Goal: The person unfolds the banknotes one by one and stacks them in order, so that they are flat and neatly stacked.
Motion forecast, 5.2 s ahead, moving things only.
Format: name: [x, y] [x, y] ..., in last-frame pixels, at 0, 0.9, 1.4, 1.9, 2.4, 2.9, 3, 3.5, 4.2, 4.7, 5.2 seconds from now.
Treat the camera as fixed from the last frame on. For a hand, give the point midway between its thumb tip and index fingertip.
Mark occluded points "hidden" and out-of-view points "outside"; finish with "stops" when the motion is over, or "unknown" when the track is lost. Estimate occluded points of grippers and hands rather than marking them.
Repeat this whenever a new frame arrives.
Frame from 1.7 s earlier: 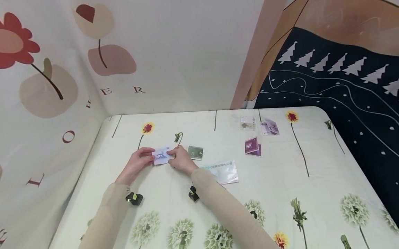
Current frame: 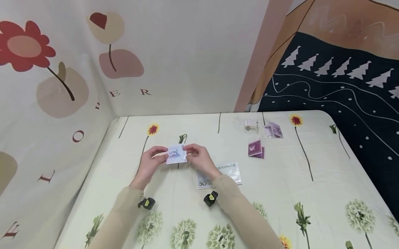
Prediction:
light blue 10 banknote: [176, 154] [187, 154] [187, 155] [188, 154] [193, 153] [196, 153] [198, 152] [203, 152] [210, 155] [214, 162] [216, 169]
left hand: [161, 153] [178, 156] [181, 151] [179, 148] [178, 153] [179, 154] [178, 153] [181, 154] [188, 157] [191, 164] [194, 170]
right hand: [179, 154] [184, 150] [181, 151] [185, 150] [196, 149] [206, 149] [208, 148] [215, 147] [221, 150] [225, 158] [229, 165]

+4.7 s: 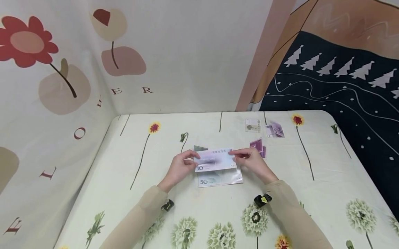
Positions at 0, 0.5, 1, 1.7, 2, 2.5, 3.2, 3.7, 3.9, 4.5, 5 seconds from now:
light blue 10 banknote: [216, 160] [217, 167] [218, 173] stops
left hand: [192, 162] [195, 169] [197, 175] [199, 174] [199, 174] [199, 174] [197, 167] [199, 162] [201, 160] [208, 152] [214, 149]
right hand: [226, 156] [230, 164] [231, 170] [229, 170] [229, 170] [229, 171] [229, 165] [235, 156] [240, 151] [258, 140] [269, 136]

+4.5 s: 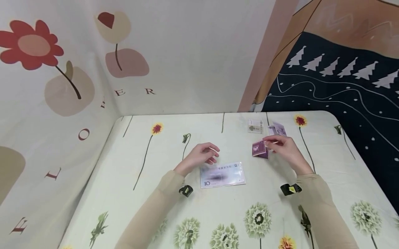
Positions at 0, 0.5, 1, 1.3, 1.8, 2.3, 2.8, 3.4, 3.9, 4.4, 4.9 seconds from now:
light purple 5 banknote: [277, 129] [277, 129] [276, 131] [276, 131] [274, 135] [274, 136] [272, 138] [270, 139] [270, 143] [267, 144] [264, 143]
left hand: [211, 153] [216, 150] [221, 149] [225, 148] [243, 142] [259, 142] [261, 140] [265, 137] [266, 141] [261, 143] [257, 142]
right hand: [260, 141] [272, 137] [279, 130] [276, 131] [274, 137] [275, 138] [273, 140] [272, 140] [270, 143] [269, 144] [266, 143]

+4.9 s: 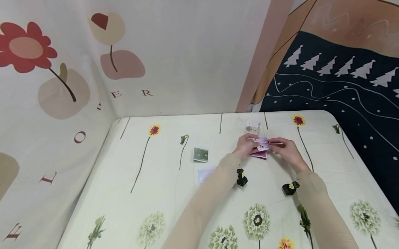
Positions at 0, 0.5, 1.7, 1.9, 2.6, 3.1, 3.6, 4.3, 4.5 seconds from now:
light purple 5 banknote: [262, 144] [256, 142] [250, 135] [246, 135] [234, 145] [230, 148] [224, 149] [218, 158] [218, 158]
dark purple folded banknote: [259, 154] [255, 155] [243, 156] stops
left hand: [255, 142] [248, 139] [244, 130] [237, 131] [214, 141] [207, 144] [200, 146] [194, 158] [193, 159]
right hand: [265, 143] [257, 142] [248, 132] [246, 134] [245, 140] [242, 145] [238, 143] [232, 155] [231, 156]

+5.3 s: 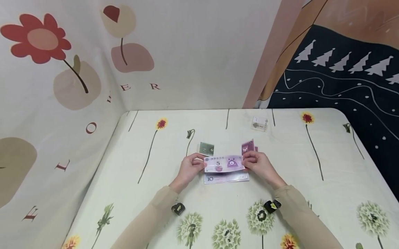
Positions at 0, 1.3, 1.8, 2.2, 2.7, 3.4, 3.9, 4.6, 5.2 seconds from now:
light purple 5 banknote: [224, 164] [226, 171] [224, 171] [224, 172] [224, 171] stops
left hand: [200, 163] [204, 171] [201, 170] [202, 171] [201, 169] [204, 157] [210, 148] [221, 139] [222, 138]
right hand: [238, 161] [238, 169] [234, 168] [231, 168] [232, 167] [246, 157] [256, 147] [260, 130] [260, 122]

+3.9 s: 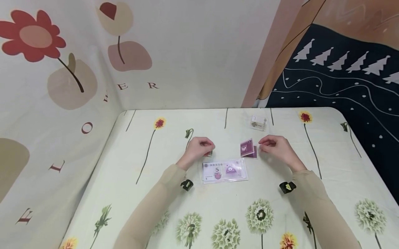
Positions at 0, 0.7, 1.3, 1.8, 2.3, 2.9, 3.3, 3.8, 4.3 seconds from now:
cream white banknote: [258, 123] [258, 123] [258, 123] [256, 124] [251, 127] [250, 128] [250, 131] [246, 130] [243, 128]
left hand: [209, 148] [220, 138] [221, 138] [229, 133] [237, 128] [241, 129] [239, 131] [237, 126] [231, 126]
right hand: [255, 146] [258, 129] [259, 121] [256, 125] [251, 128] [250, 129] [248, 131] [248, 128] [247, 126]

